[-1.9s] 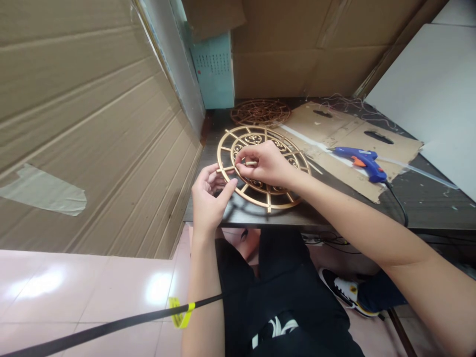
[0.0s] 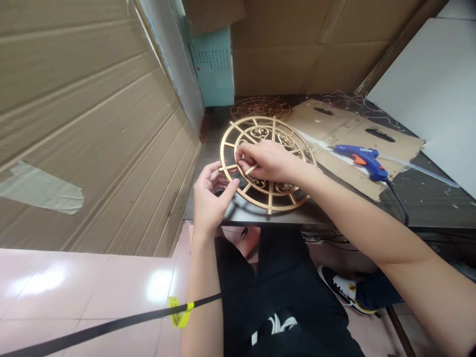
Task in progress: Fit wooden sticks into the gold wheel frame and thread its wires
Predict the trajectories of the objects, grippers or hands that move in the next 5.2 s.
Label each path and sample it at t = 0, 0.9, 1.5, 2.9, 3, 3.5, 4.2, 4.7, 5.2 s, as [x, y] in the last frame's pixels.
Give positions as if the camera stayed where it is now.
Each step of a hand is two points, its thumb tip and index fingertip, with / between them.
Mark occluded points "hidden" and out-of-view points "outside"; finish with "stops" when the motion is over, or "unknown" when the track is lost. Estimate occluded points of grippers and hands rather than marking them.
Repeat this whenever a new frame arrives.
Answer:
short wooden stick: [251, 170] [250, 170] [251, 166] [265, 152] [260, 164] [249, 158] [249, 158] [245, 167] [243, 172]
left hand: [242, 181]/[229, 164] [241, 180]/[229, 164] [241, 179]/[229, 164] [234, 175]/[224, 164] stops
right hand: [244, 164]/[238, 164] [245, 166]/[239, 164] [243, 162]/[241, 161] [236, 179]/[249, 179] [240, 195]/[243, 190] [232, 173]/[255, 173] [240, 163]/[239, 164] [241, 167]/[237, 168] [240, 168]/[236, 167]

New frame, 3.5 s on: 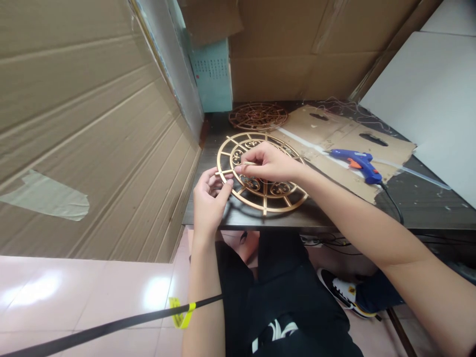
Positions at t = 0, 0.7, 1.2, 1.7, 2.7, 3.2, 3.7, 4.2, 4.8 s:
short wooden stick: [249, 164] [249, 163] [245, 171] [242, 177] [230, 182] stops
right hand: [233, 178]/[255, 178] [240, 168]/[239, 169] [241, 172]/[237, 172] [240, 173]/[235, 172] [228, 180]/[227, 177] [226, 184]/[223, 181] stops

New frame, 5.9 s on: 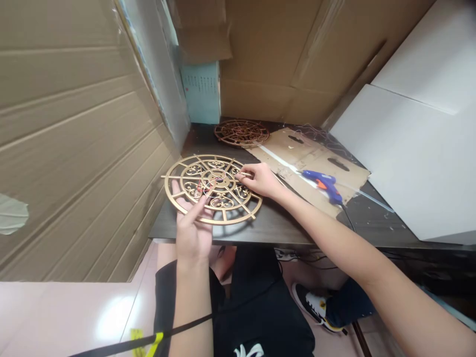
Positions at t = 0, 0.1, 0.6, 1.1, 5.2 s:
gold wheel frame with wires: [216, 184] [216, 184] [209, 193] [212, 193] hidden
short wooden stick: [247, 176] [247, 176] [241, 188] [242, 190] [248, 189]
left hand: [206, 196]/[188, 176] [196, 196]/[191, 178] [170, 198]/[184, 181] [175, 193]/[189, 178] unknown
right hand: [238, 177]/[240, 181] [238, 178]/[242, 183] [230, 194]/[239, 197] [233, 196]/[231, 199] [227, 187]/[243, 193]

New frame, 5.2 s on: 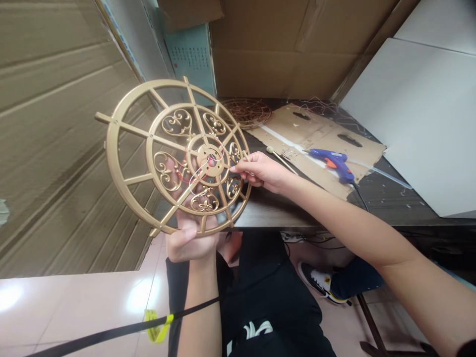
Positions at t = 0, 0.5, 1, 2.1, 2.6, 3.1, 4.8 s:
gold wheel frame with wires: hidden hidden [206, 163] [211, 173] [211, 174] [210, 175] [206, 174]
short wooden stick: [248, 173] [249, 170] [248, 167] [241, 181] [245, 178] [244, 184] [244, 176]
right hand: [226, 171]/[244, 177] [232, 165]/[246, 172] [237, 171]/[234, 174] [241, 178]/[243, 183] [243, 178]/[240, 179] [243, 181]/[243, 182] [242, 178]/[237, 181]

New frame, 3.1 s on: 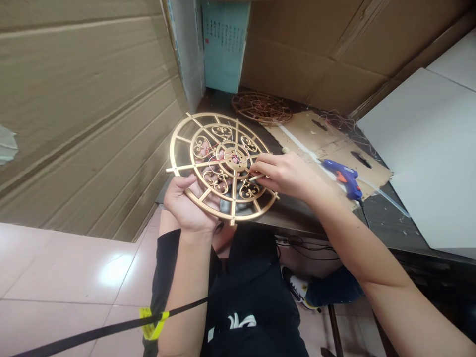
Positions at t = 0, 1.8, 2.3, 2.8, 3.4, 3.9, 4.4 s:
left hand: [195, 172]/[205, 143] [194, 175]/[204, 148] [195, 175]/[195, 142] [194, 179]/[198, 148] [194, 179]/[198, 147] [196, 183]/[197, 144] [196, 186]/[192, 141]

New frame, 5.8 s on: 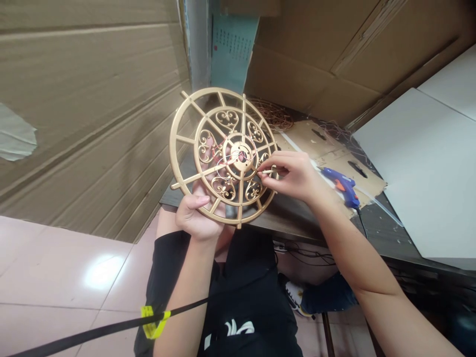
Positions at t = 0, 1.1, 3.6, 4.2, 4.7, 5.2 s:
short wooden stick: [269, 172] [271, 174] [271, 173] [272, 171] [272, 167] [277, 160]
right hand: [264, 175]/[260, 176] [267, 174]/[259, 176] [265, 177]/[263, 179] [265, 176]/[263, 179] [258, 173]/[267, 178] [254, 165]/[257, 163]

